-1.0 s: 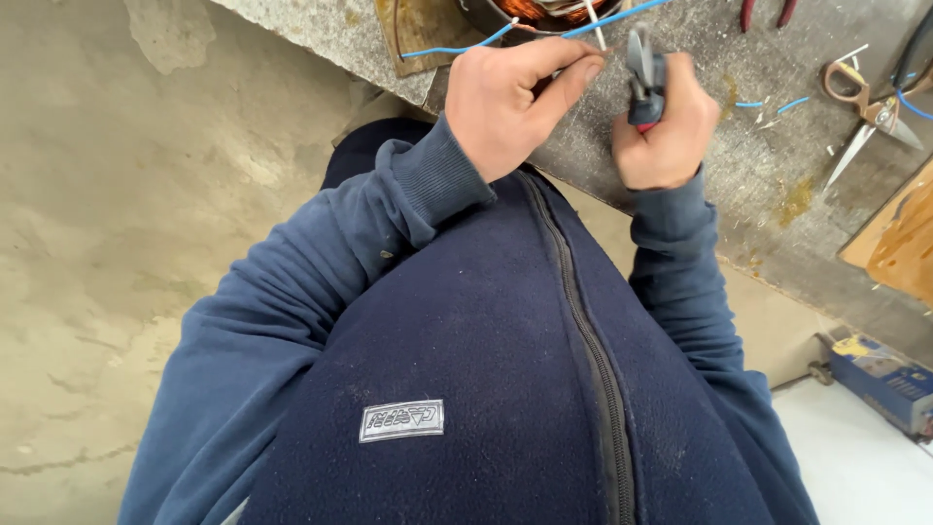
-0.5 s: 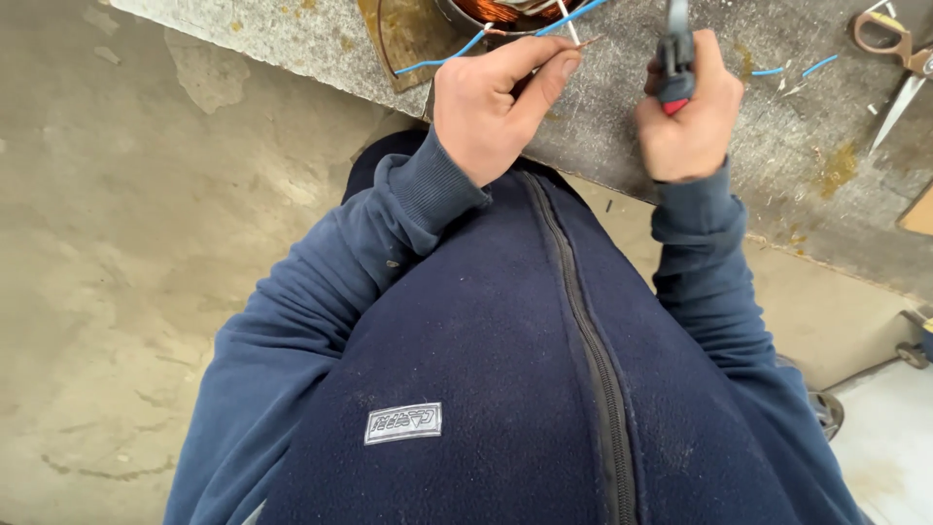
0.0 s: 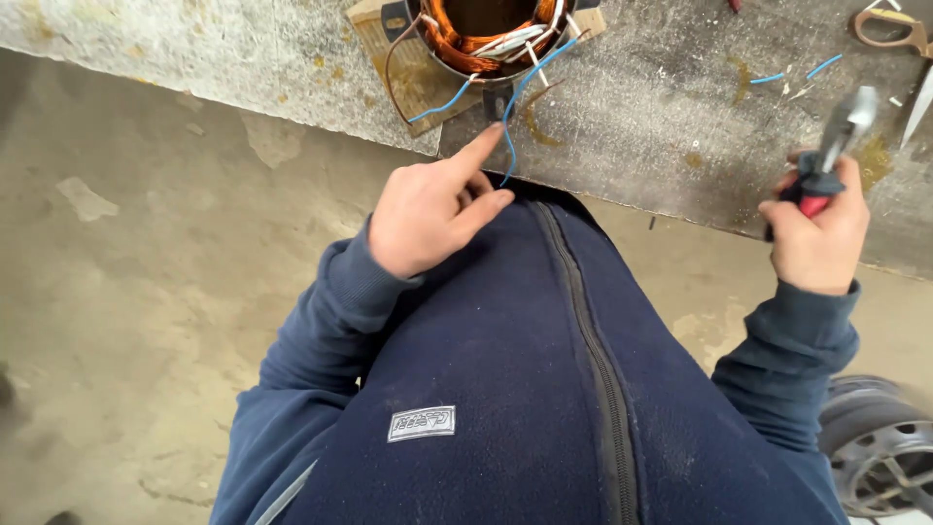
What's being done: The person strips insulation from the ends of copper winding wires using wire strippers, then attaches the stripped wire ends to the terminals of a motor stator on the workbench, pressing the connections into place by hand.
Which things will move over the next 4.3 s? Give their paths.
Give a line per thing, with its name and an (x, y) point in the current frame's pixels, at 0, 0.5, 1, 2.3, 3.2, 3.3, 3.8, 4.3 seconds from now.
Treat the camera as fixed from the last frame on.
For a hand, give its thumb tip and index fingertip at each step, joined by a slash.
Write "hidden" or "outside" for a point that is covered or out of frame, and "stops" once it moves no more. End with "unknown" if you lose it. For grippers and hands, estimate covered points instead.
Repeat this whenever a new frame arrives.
red and black handled cutting pliers: (827, 163) (761, 148) (713, 212) stops
left hand: (506, 196)/(502, 126) (388, 122)/(381, 75) (413, 89)/(426, 60) outside (386, 223)/(399, 207) (394, 218)/(401, 199) (399, 206)/(405, 180) (375, 184)/(381, 161)
right hand: (773, 210)/(797, 167) (732, 184)/(784, 145) (510, 168)/(547, 133) (470, 201)/(476, 193) (545, 147)/(541, 119) (528, 139)/(538, 124) (535, 112)/(552, 98) (576, 148)/(547, 121)

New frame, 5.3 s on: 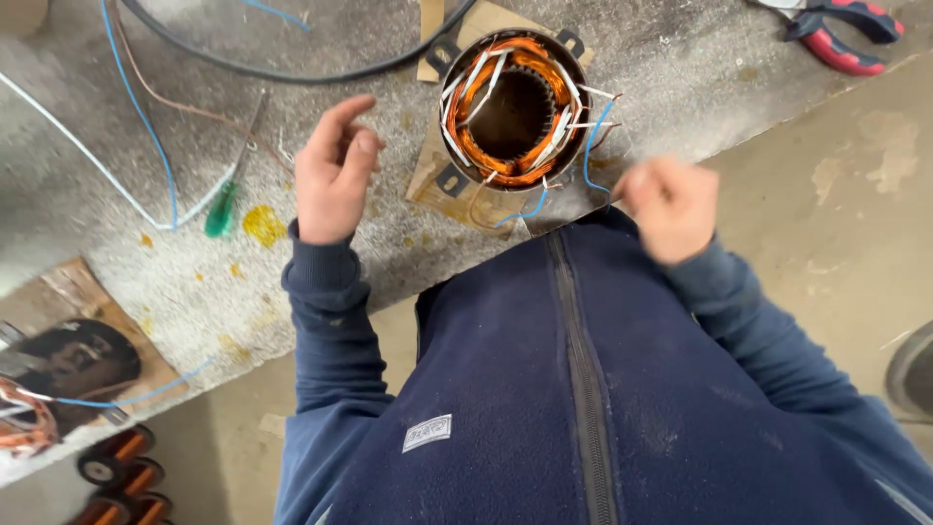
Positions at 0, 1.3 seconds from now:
motor stator with copper windings and lead wires: (513, 111) (558, 89)
left hand: (369, 134)/(367, 102) (481, 80)/(481, 63)
right hand: (630, 173)/(622, 192) (592, 167)/(582, 171)

